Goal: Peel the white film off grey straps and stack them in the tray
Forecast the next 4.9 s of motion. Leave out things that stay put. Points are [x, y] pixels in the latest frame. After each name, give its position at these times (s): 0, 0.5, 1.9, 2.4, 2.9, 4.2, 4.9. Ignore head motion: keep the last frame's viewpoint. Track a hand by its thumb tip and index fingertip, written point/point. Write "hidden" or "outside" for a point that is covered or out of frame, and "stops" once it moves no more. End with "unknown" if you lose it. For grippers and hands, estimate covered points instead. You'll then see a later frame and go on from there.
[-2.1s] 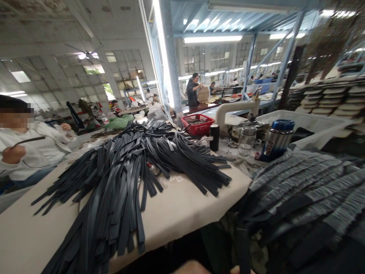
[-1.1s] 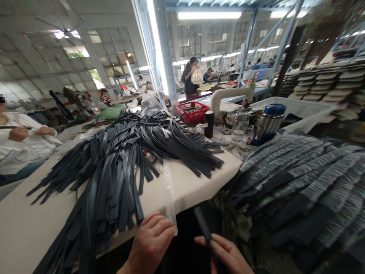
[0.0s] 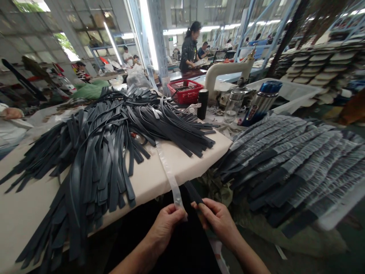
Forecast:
grey strap: [197, 199] [201, 228] [195, 212] [212, 224] [228, 235] [220, 227] [218, 230]
translucent white film sleeve: [170, 175] [172, 176] [180, 179] [203, 202] [229, 228] [235, 263] [231, 262]
left hand: [186, 209]/[185, 214] [187, 205]/[187, 208] [204, 224]/[205, 227] unknown
right hand: [197, 204]/[193, 210] [206, 238]/[205, 250] unknown

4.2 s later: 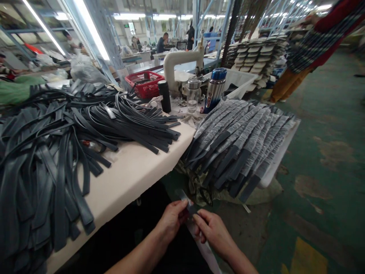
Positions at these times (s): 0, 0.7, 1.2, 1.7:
grey strap: [192, 213] [191, 217] [193, 220] [196, 219]
translucent white film sleeve: [202, 245] [200, 245] [194, 223] [201, 235]
left hand: [187, 200]/[189, 204] [184, 201]/[186, 204] [180, 192]/[182, 191] [199, 205]/[201, 208]
right hand: [194, 216]/[196, 229] [204, 217]/[198, 204] [204, 235]/[197, 241] unknown

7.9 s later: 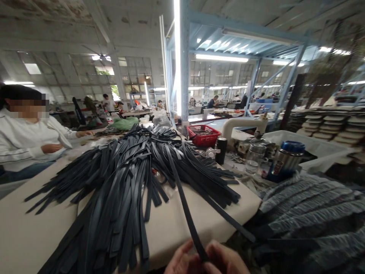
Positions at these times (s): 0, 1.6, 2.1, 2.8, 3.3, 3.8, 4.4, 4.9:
grey strap: [189, 219] hidden hidden [191, 247] [181, 230] [190, 229] [227, 268] outside
translucent white film sleeve: hidden hidden [168, 195] [172, 246] [184, 263] [195, 261] [184, 239] [186, 242]

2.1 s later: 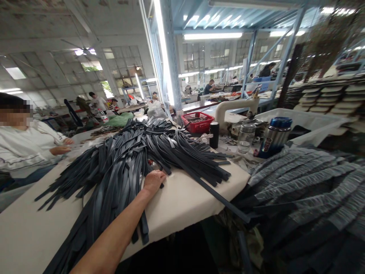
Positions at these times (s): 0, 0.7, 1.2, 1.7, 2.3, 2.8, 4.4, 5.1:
grey strap: hidden [182, 220] [173, 208] [182, 206] [214, 233] outside hidden outside
translucent white film sleeve: [164, 181] [165, 221] [177, 233] [187, 230] [178, 215] [180, 217] hidden outside
left hand: [166, 176]/[165, 180] [166, 261]/[175, 262] outside [185, 254]/[179, 268] [190, 233]/[191, 239] [192, 233]/[194, 238] unknown

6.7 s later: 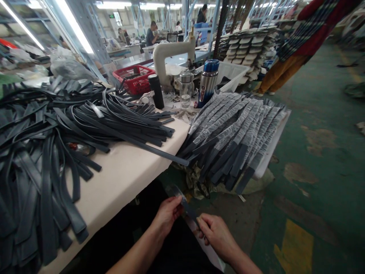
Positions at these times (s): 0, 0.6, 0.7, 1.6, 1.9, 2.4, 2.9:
grey strap: [192, 215] [193, 225] [191, 219] [190, 221] [201, 208] [216, 199] [212, 209]
translucent white film sleeve: [204, 244] [205, 248] [204, 245] [202, 240] [212, 234] [224, 230] [207, 230]
left hand: [182, 196]/[182, 199] [183, 199]/[185, 203] [187, 202]/[187, 206] [191, 197]/[193, 201] [212, 239]/[218, 251] [198, 202]/[199, 200] [195, 214]/[193, 191]
right hand: [196, 216]/[197, 231] [197, 226]/[188, 224] [195, 219]/[186, 218] [231, 250]/[232, 263] [206, 209]/[201, 214] [220, 180]/[212, 176] [223, 191]/[217, 188]

